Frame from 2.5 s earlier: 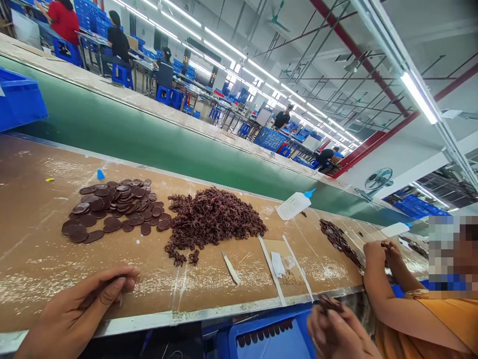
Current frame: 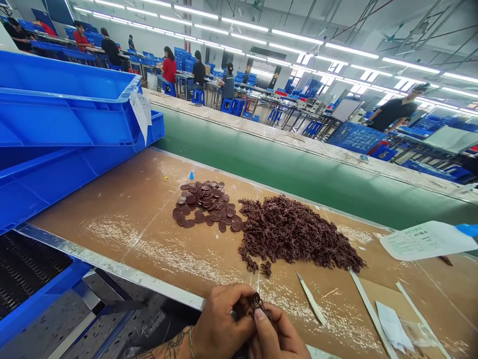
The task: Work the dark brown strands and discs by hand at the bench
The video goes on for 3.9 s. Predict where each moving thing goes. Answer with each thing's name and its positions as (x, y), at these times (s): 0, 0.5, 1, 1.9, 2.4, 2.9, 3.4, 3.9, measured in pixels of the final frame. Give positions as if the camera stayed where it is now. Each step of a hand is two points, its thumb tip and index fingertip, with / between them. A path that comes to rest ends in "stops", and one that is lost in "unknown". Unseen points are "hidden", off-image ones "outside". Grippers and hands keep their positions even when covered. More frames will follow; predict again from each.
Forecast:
small bunch of dark brown pieces: (252, 303) (254, 306) (256, 314) (253, 309) (253, 307) (258, 309) (254, 308) (256, 314)
left hand: (252, 312)/(258, 303) (257, 316)/(258, 308) (252, 317)/(258, 314) unknown

